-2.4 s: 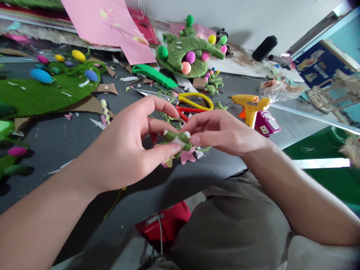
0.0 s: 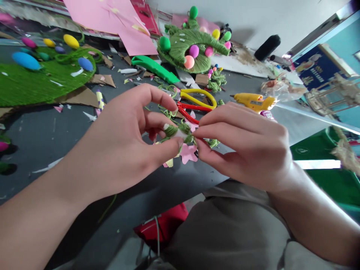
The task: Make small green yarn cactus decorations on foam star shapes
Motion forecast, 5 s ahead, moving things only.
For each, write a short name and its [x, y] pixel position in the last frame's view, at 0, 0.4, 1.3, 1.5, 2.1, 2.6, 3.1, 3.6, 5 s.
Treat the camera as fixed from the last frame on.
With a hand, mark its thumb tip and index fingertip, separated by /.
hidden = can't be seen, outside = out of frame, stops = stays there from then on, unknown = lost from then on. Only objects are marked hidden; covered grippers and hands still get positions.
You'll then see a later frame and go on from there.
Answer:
small foam star wrapped in green yarn: [179, 134] [182, 137] [186, 142] [186, 141] [183, 131] [184, 132] [183, 133] [184, 132] [174, 121]
left hand: [189, 143]/[178, 112] [193, 147]/[182, 113] [191, 152]/[186, 119] [190, 151]/[186, 119] [188, 141]/[182, 110] [187, 142]/[183, 109] [188, 141]/[181, 111] [188, 141]/[180, 112] [184, 129]/[166, 105]
right hand: [202, 142]/[196, 146] [206, 131]/[202, 131] [200, 144]/[190, 141] [199, 145]/[190, 140] [195, 129]/[191, 130] [195, 131]/[193, 129] [194, 130]/[191, 130] [195, 132]/[191, 131] [218, 113]/[209, 126]

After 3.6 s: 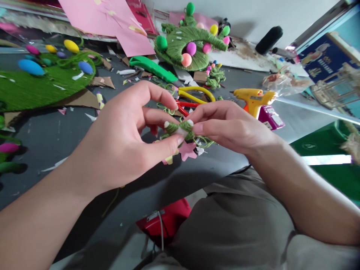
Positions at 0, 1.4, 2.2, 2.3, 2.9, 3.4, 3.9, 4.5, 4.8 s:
small foam star wrapped in green yarn: [180, 130] [170, 119] [170, 118] [171, 119] stops
left hand: [184, 138]/[176, 110] [180, 127]/[162, 104] stops
right hand: [191, 130]/[188, 128] [213, 110]/[205, 122] [207, 111]/[216, 130] [203, 113]/[205, 130] [198, 121]/[196, 126] [197, 126]/[196, 129] [196, 127]/[199, 130] [194, 128]/[194, 131] [197, 123]/[194, 126]

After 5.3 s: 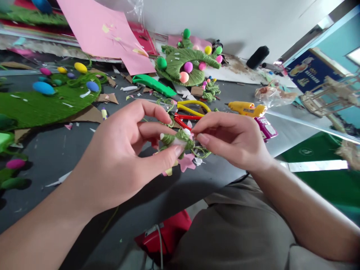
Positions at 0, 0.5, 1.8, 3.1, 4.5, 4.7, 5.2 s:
small foam star wrapped in green yarn: [178, 140] [177, 140] [173, 139] [172, 136] stops
left hand: [188, 148]/[169, 125] [183, 148]/[169, 127] [181, 145]/[164, 127] [181, 141]/[163, 125] [179, 138]/[160, 126] [179, 138]/[160, 126] [182, 139]/[161, 126]
right hand: [200, 134]/[197, 140] [198, 141]/[191, 144] [190, 148]/[194, 152] [192, 142]/[186, 146] [192, 144]/[181, 138] [193, 141]/[199, 140] [204, 126]/[209, 132]

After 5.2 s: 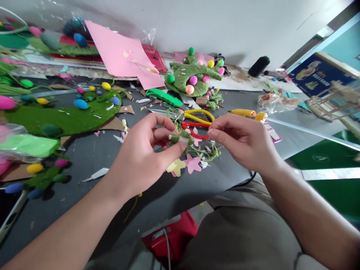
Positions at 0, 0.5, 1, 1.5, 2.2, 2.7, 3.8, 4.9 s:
right hand: [209, 133]/[213, 138] [207, 134]/[205, 136] [202, 143]/[202, 140] [205, 153]/[208, 149] [205, 152]/[208, 147] [209, 146]/[216, 146] [204, 134]/[205, 149] [204, 154]/[188, 144]

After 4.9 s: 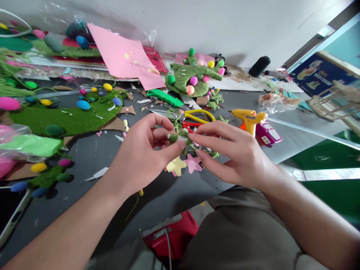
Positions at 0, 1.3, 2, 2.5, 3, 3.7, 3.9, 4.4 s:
small foam star wrapped in green yarn: [180, 138] [174, 131] [159, 130] [159, 140] [160, 142] [162, 138] [169, 140] [178, 140]
left hand: [190, 143]/[171, 133] [182, 141]/[165, 123] [159, 122]/[158, 116] [164, 140]/[157, 126] [165, 146]/[155, 128] [168, 140]/[157, 119] [172, 142]/[161, 120] [179, 143]/[173, 121]
right hand: [204, 153]/[188, 144] [190, 145]/[183, 132] [204, 131]/[199, 130] [179, 115]/[196, 130] [183, 134]/[176, 135] [229, 88]/[220, 103] [250, 87]/[237, 108] [193, 128]/[188, 146]

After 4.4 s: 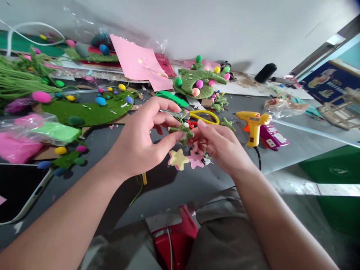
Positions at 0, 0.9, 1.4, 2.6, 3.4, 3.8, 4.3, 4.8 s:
small foam star wrapped in green yarn: [182, 133] [183, 134] [183, 133] [170, 138] [156, 131] [168, 143] [168, 149] [168, 149]
loose green yarn strand: [183, 118] [183, 118] [183, 118] [183, 118] [179, 122] [177, 125] [174, 134] [179, 125]
left hand: [183, 135]/[179, 114] [186, 137]/[183, 120] [187, 136]/[179, 115] [172, 138]/[164, 124] [160, 134]/[152, 117] [171, 144]/[164, 129] [169, 140]/[174, 131] unknown
right hand: [197, 121]/[191, 140] [191, 137]/[190, 143] [195, 137]/[190, 137] [189, 139]/[185, 143] [173, 123]/[172, 126] [186, 130]/[184, 130] [182, 133]/[175, 133] [193, 127]/[189, 124]

